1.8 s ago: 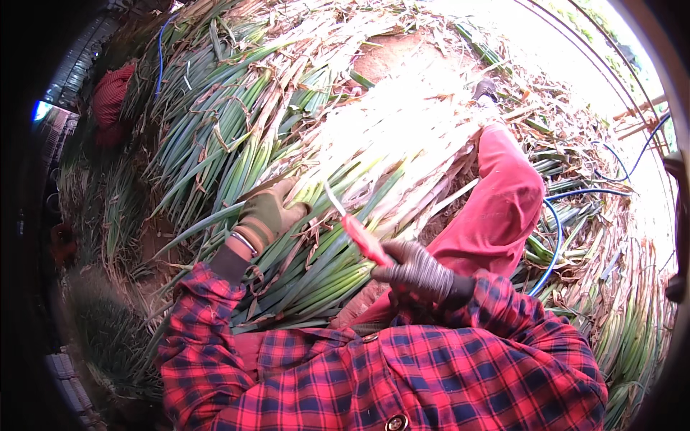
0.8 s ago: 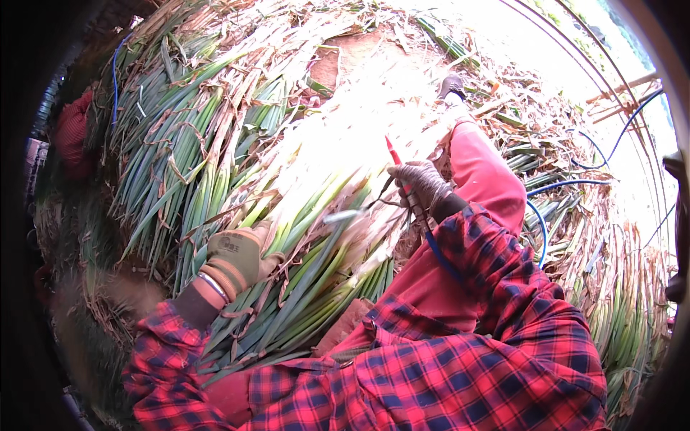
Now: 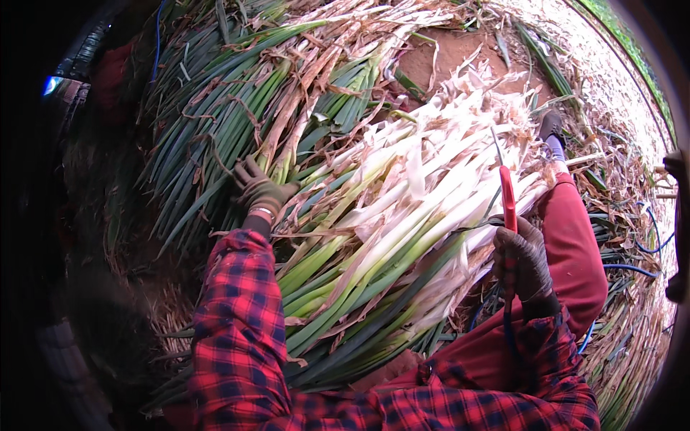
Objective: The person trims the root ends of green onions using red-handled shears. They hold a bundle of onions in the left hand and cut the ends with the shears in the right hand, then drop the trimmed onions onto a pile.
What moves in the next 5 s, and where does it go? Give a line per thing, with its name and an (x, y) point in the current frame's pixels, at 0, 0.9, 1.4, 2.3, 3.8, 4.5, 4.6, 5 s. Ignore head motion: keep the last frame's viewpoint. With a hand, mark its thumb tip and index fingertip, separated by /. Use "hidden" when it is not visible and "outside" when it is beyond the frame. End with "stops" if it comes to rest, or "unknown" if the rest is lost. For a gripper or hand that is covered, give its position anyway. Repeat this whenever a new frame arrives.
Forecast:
red-handled air blow gun: (508, 198) (496, 228) (428, 349) (470, 278) (499, 206) (434, 313) (425, 327) (427, 316)
bunch of green onions: (278, 153) (240, 163) (340, 233) (348, 240) (353, 260) (351, 252) (347, 254) (354, 260)
left hand: (295, 186)/(247, 156) (228, 230)/(230, 215) (339, 257)/(319, 239) (344, 274)/(321, 251) (365, 296)/(319, 248) (356, 282)/(316, 229) (351, 286)/(313, 228) (356, 297)/(312, 226)
right hand: (503, 229)/(501, 235) (485, 260)/(481, 257) (429, 382)/(428, 364) (458, 306)/(459, 303) (487, 217)/(489, 221) (431, 346)/(435, 337) (427, 362)/(428, 351) (429, 353)/(430, 340)

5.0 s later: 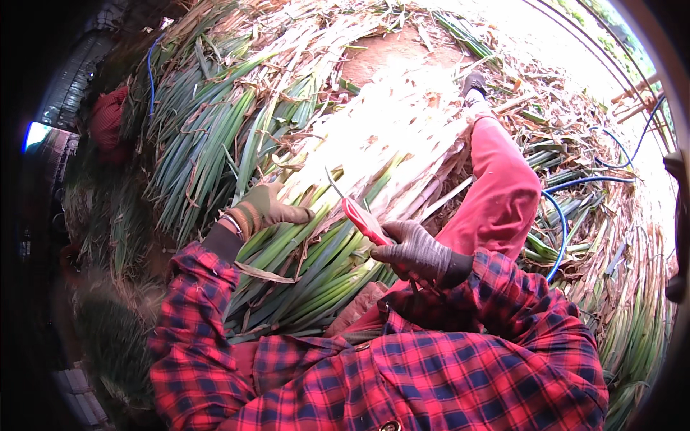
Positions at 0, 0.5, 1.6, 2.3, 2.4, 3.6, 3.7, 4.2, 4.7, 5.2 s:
red-handled air blow gun: (362, 220) (412, 143) (419, 130) (412, 175) (415, 181) (402, 152) (409, 141) (436, 130) (359, 159) (354, 174)
bunch of green onions: (308, 198) (311, 197) (314, 161) hidden hidden hidden hidden hidden hidden hidden
bunch of green onions: hidden hidden (283, 109) (319, 191) (324, 197) (329, 197) (328, 196) (337, 198) (331, 210) (336, 201)
left hand: (308, 217)/(279, 186) (313, 223)/(285, 188) (283, 129)/(274, 126) (310, 196)/(316, 201) (317, 206)/(321, 213) (330, 210)/(333, 217) (331, 210)/(335, 217) (334, 214)/(336, 219) (313, 225)/(307, 212) (230, 149)/(197, 129)
right hand: (371, 251)/(375, 248) (406, 155)/(414, 164) (416, 152)/(416, 156) (415, 201)/(417, 203) (413, 210)/(415, 212) (397, 169)/(404, 177) (403, 157)/(411, 165) (423, 142)/(429, 152) (375, 189)/(375, 188) (356, 195)/(355, 188)

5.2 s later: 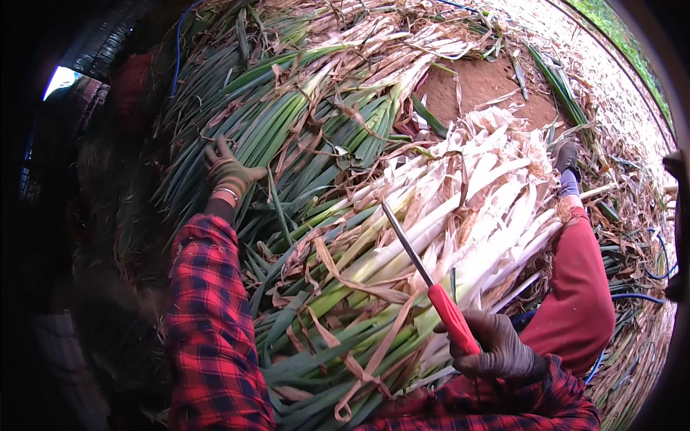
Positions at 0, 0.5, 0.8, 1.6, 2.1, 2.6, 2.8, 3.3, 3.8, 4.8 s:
red-handled air blow gun: (451, 315) (447, 316) (461, 317) (465, 321) (465, 308) (519, 339) (513, 357) (460, 374) (490, 337) (536, 250)
bunch of green onions: (293, 106) (306, 107) (295, 169) (297, 155) (225, 229) (372, 413) (391, 349) (375, 337) (385, 319) (396, 332)
left hand: (263, 170)/(223, 135) (267, 191)/(262, 185) (255, 283)/(240, 266) (291, 189)/(268, 172) (221, 284)/(202, 251) (300, 408)/(280, 335) (338, 350)/(312, 285) (343, 333)/(319, 277) (336, 323)/(319, 275) (345, 339)/(323, 276)
right hand: (454, 363)/(443, 324) (451, 368)/(439, 325) (463, 368)/(448, 327) (466, 373)/(453, 330) (466, 358)/(458, 328) (505, 378)/(496, 357) (492, 391)/(488, 377) (451, 409)/(453, 395) (474, 364)/(474, 358) (524, 259)/(521, 265)

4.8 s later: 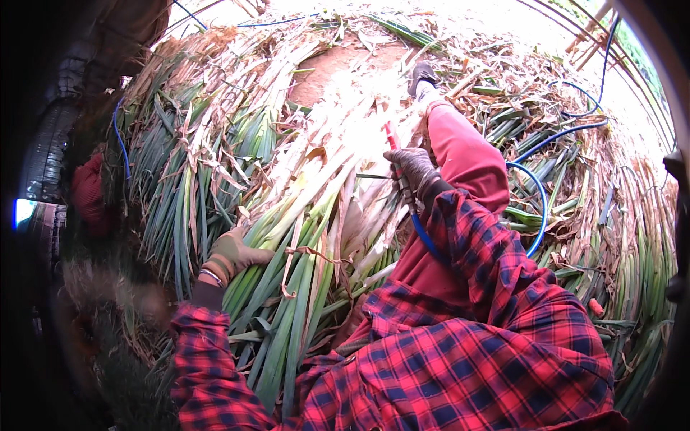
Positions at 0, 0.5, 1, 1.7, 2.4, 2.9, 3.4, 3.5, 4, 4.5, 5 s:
red-handled air blow gun: (392, 141) (329, 244) (326, 256) (366, 170) (333, 248) (375, 140) (380, 130) (376, 132) (360, 201) (338, 241) (350, 187)
left hand: (272, 255)/(252, 228) (257, 232)/(252, 236) (252, 222)/(250, 232) (262, 232)/(261, 233) (251, 220)/(245, 232) (248, 229)/(250, 210) (251, 233)/(252, 228) (250, 228)/(249, 226) (271, 239)/(265, 219) (282, 238)/(281, 228) (282, 238)/(276, 218)
right hand: (385, 151)/(391, 158) (340, 269)/(342, 263) (339, 281)/(345, 274) (360, 194)/(367, 199) (349, 268)/(352, 261) (370, 153)/(377, 160) (372, 141)/(380, 149) (371, 142)/(379, 150) (362, 228)/(367, 230) (349, 266)/(354, 264) (355, 210)/(364, 213)

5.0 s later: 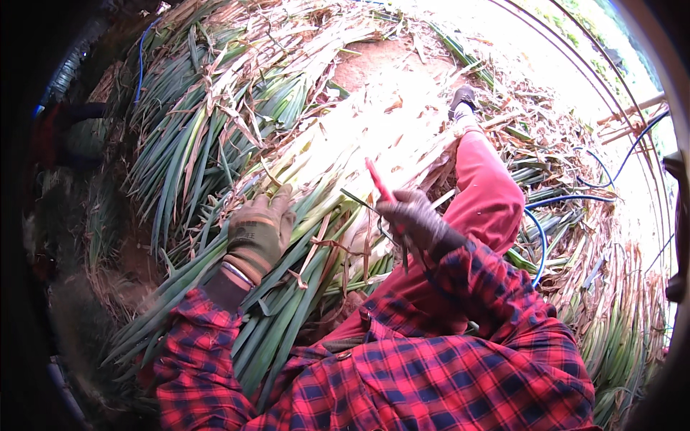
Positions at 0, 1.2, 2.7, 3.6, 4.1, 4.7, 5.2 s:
red-handled air blow gun: (379, 183) (393, 120) (374, 184) (385, 170) (360, 248) (405, 188) (420, 144)
bunch of green onions: (308, 194) (309, 197) (305, 176) hidden hidden hidden hidden
bunch of green onions: hidden hidden (221, 117) (255, 123) (300, 187) (310, 188) (303, 185)
left hand: (292, 214)/(291, 191) (285, 214)/(281, 191) (223, 142)/(210, 128) (244, 145)/(251, 133) (287, 191)/(285, 196) (290, 187)/(293, 201) (290, 182)/(290, 201)
right hand: (379, 208)/(385, 214) (391, 133)/(394, 141) (379, 209)/(373, 207) (392, 203)/(383, 198) (369, 284)/(364, 275) (394, 211)/(398, 217) (411, 151)/(414, 162)

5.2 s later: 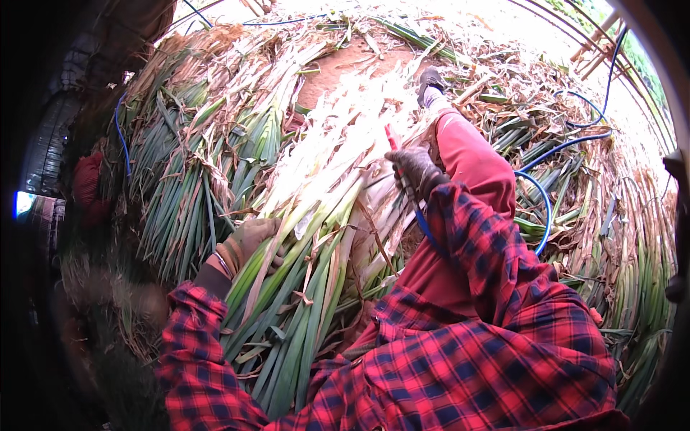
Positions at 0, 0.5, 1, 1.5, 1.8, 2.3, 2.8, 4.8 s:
red-handled air blow gun: (392, 143) (383, 193) (397, 156) (330, 206) (332, 202) (337, 204) (338, 200) (387, 188)
bunch of green onions: (293, 215) (298, 214) (291, 217) (270, 224) (270, 224) (270, 224) (270, 224) hidden
bunch of green onions: hidden hidden hidden (207, 157) (211, 163) (218, 158) (227, 191) (252, 173)
left hand: (279, 217)/(285, 233) (279, 216)/(286, 233) (283, 219)/(287, 233) (232, 194)/(220, 192) (220, 202)/(186, 191) (208, 210)/(201, 209) (225, 277)/(216, 271) (261, 205)/(263, 199)
right hand: (386, 153)/(392, 162) (381, 213)/(386, 214) (391, 175)/(396, 181) (343, 232)/(337, 226) (335, 223)/(333, 226) (338, 226)/(335, 225) (344, 226)/(336, 223) (387, 216)/(381, 214)

